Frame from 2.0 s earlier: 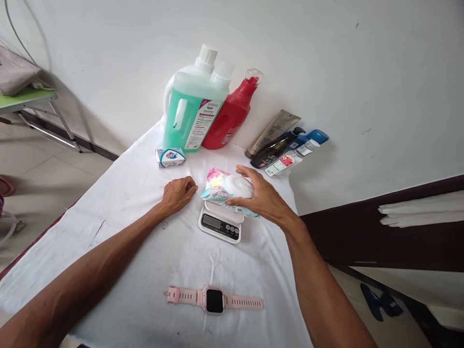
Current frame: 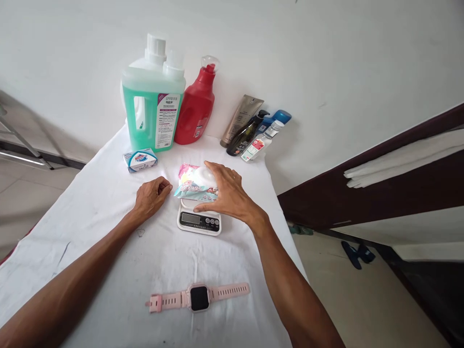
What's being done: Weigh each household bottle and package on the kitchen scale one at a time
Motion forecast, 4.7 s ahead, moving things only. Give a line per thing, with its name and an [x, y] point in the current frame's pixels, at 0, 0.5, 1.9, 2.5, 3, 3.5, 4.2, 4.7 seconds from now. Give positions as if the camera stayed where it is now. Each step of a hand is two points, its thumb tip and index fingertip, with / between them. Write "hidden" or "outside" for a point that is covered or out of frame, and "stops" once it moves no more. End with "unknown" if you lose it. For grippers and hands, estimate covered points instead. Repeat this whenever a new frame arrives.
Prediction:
pink and blue wet wipes pack: [197, 184] [205, 179] [216, 147] [210, 137] [211, 130] stops
red OMO detergent bottle: [196, 109] [196, 109] [196, 109] [196, 109] [197, 104] [197, 114] [214, 122] [247, 139]
right hand: [193, 210]/[202, 163] [202, 192]/[211, 173] [213, 160]/[227, 151] [206, 148]/[222, 138] [185, 98]/[179, 115] [193, 115]/[198, 130] [232, 109]/[227, 139] [279, 130]/[263, 167]

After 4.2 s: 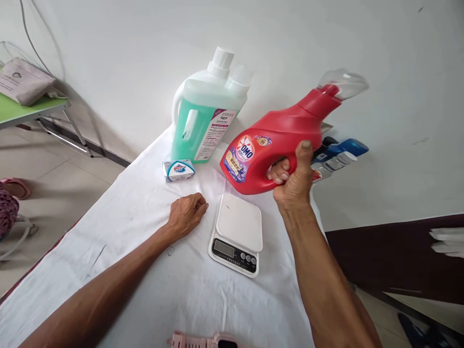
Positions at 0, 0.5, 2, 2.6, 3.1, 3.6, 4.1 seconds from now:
red OMO detergent bottle: [274, 145] [336, 181] [296, 194] [296, 194] [296, 194] [296, 194] [301, 196]
right hand: [314, 137]/[290, 169] [438, 197]/[362, 228] [288, 238]/[279, 249] [282, 238]/[275, 248] [280, 238]/[276, 249] [309, 236]/[293, 236] [311, 222]/[320, 231]

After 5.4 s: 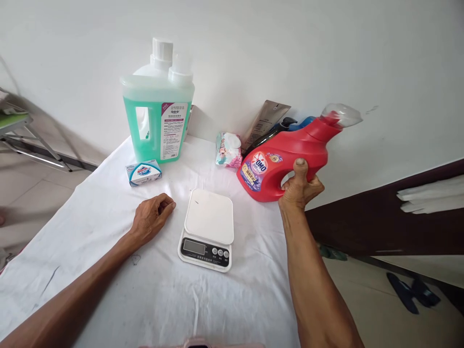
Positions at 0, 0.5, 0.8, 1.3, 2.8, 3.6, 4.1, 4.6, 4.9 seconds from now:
white and blue soap box: [144, 173] [144, 173] [144, 173] [146, 171] [218, 216] stops
left hand: [172, 204]/[171, 210] [171, 206]/[170, 210] [170, 205]/[169, 209] [156, 183]/[149, 170] [185, 195]/[181, 177] [172, 191]/[173, 184] [176, 192]/[173, 184] [204, 221]/[197, 187] [213, 224]/[222, 201]
right hand: [301, 160]/[296, 178] [300, 170]/[307, 173] [255, 197]/[257, 199] [262, 198]/[248, 204] [264, 194]/[249, 206] [258, 194]/[245, 205] [256, 194]/[245, 206] [255, 195]/[246, 206] [258, 195]/[250, 206]

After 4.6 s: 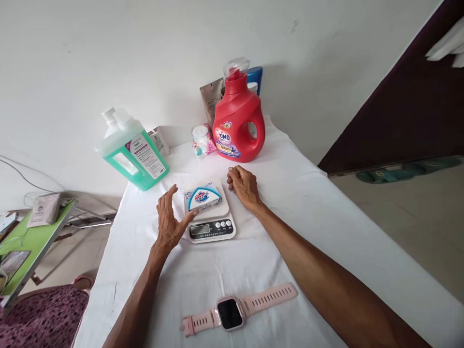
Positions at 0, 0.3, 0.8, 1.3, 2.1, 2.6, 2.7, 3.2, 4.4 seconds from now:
white and blue soap box: [202, 198] [205, 197] [193, 138] [202, 123] [201, 127] [201, 127] [201, 127] [201, 127] hidden
clear bottle of green liquid: [135, 156] [135, 156] [135, 156] [135, 156] [135, 156] [127, 179] [120, 188] [153, 170] [184, 163]
left hand: [194, 208]/[178, 186] [205, 207]/[202, 186] [197, 142]/[186, 141] [211, 122]/[198, 121] [119, 154]/[120, 164] [117, 175]/[109, 196] [112, 187]/[101, 211] [134, 175]/[127, 202] [129, 182]/[151, 192]

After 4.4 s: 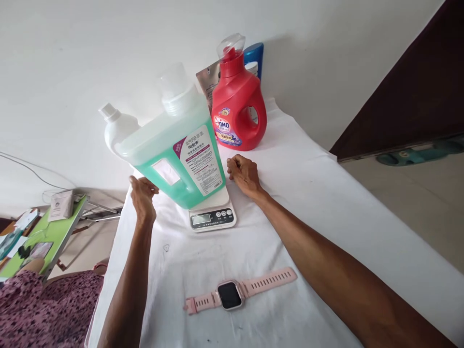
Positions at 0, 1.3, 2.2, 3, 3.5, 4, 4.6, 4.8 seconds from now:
clear bottle of green liquid: [180, 157] [180, 157] [180, 157] [180, 157] [177, 154] [237, 113] [263, 112] [260, 112]
left hand: [128, 177]/[151, 186] [169, 192]/[169, 201] [167, 191]/[169, 201] [115, 177]/[144, 176] [144, 149]/[151, 168] [211, 83]/[197, 120] [230, 86]/[232, 111] [230, 89]/[230, 116]
right hand: [227, 159]/[230, 169] [224, 160]/[229, 170] [224, 161]/[228, 170] [236, 180]/[238, 184] [244, 187]/[247, 195] [244, 186]/[252, 195] [242, 190]/[251, 200] [239, 195]/[249, 204]

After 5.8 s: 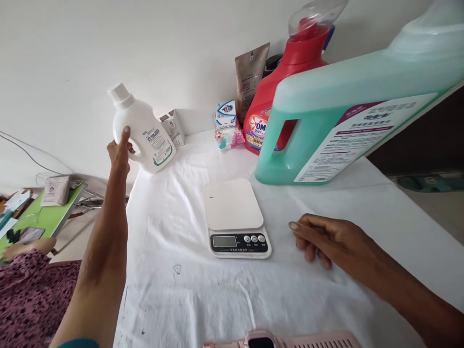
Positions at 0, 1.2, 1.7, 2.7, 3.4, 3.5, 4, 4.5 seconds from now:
white detergent bottle: [143, 133] [139, 217] [223, 170] [208, 159] stops
left hand: [123, 123]/[127, 142] [74, 236]/[84, 255] [198, 173]/[169, 202] [172, 194]/[175, 210] [183, 200]/[182, 214] [185, 200]/[183, 214] [190, 211]/[186, 213] [190, 210]/[187, 212]
right hand: [289, 221]/[304, 247] [286, 205]/[286, 212] [288, 201]/[289, 211] [284, 205]/[286, 214] stops

